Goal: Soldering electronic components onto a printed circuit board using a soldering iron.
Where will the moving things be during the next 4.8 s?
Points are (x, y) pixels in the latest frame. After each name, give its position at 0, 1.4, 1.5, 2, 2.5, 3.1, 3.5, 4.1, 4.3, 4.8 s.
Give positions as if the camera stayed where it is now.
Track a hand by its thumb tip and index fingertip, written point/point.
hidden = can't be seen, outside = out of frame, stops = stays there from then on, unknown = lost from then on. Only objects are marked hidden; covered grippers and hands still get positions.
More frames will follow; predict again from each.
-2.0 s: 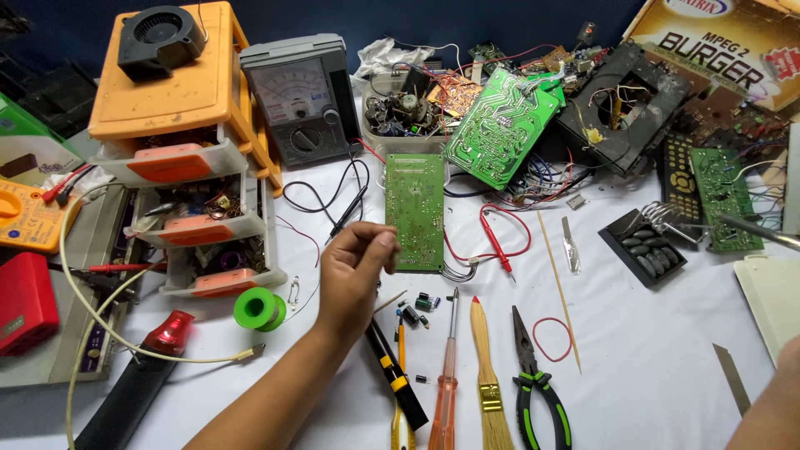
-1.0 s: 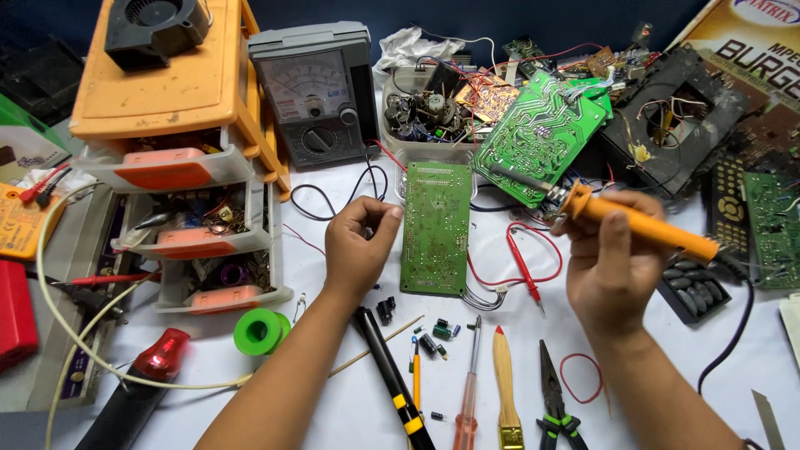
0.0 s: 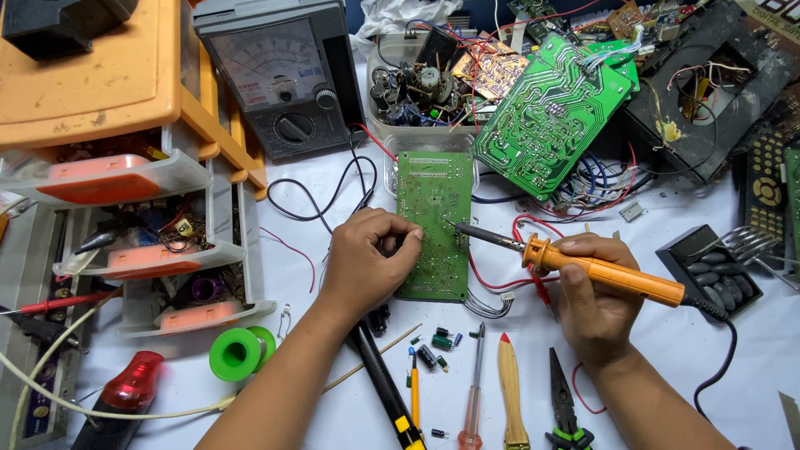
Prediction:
orange soldering iron: (575, 265) (547, 287) (547, 288) (546, 287) (568, 282) (567, 291) (570, 303) (562, 304) (559, 302) (553, 301)
thin solder wire: (429, 233) (492, 289) (492, 289) (493, 291) (431, 228) stops
left hand: (417, 233)/(418, 234) (472, 282)/(478, 285) (472, 282)/(478, 285) (477, 288)/(480, 292) (419, 230)/(423, 233) stops
right hand: (573, 265)/(574, 253) (502, 293)/(522, 288) (501, 295)/(522, 288) (503, 293)/(520, 287) (547, 287)/(553, 269) (550, 288)/(553, 272) (543, 296)/(544, 291) (536, 294)/(537, 289) stops

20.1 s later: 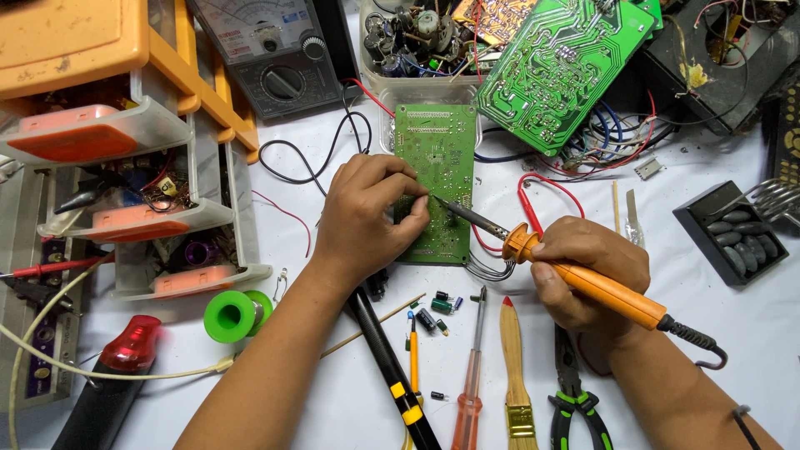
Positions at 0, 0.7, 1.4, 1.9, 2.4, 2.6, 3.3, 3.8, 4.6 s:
orange soldering iron: (561, 267) (560, 267) (562, 268) (560, 268) (559, 270) (560, 268) (575, 255) (574, 252) (565, 255)
right hand: (538, 259)/(535, 254) (536, 258)/(534, 253) (538, 257)/(537, 255) (538, 259)/(534, 254) (535, 260)/(532, 255) (535, 260)/(532, 256) (558, 246)/(554, 242) (557, 246)/(553, 239) (548, 247)/(544, 240)

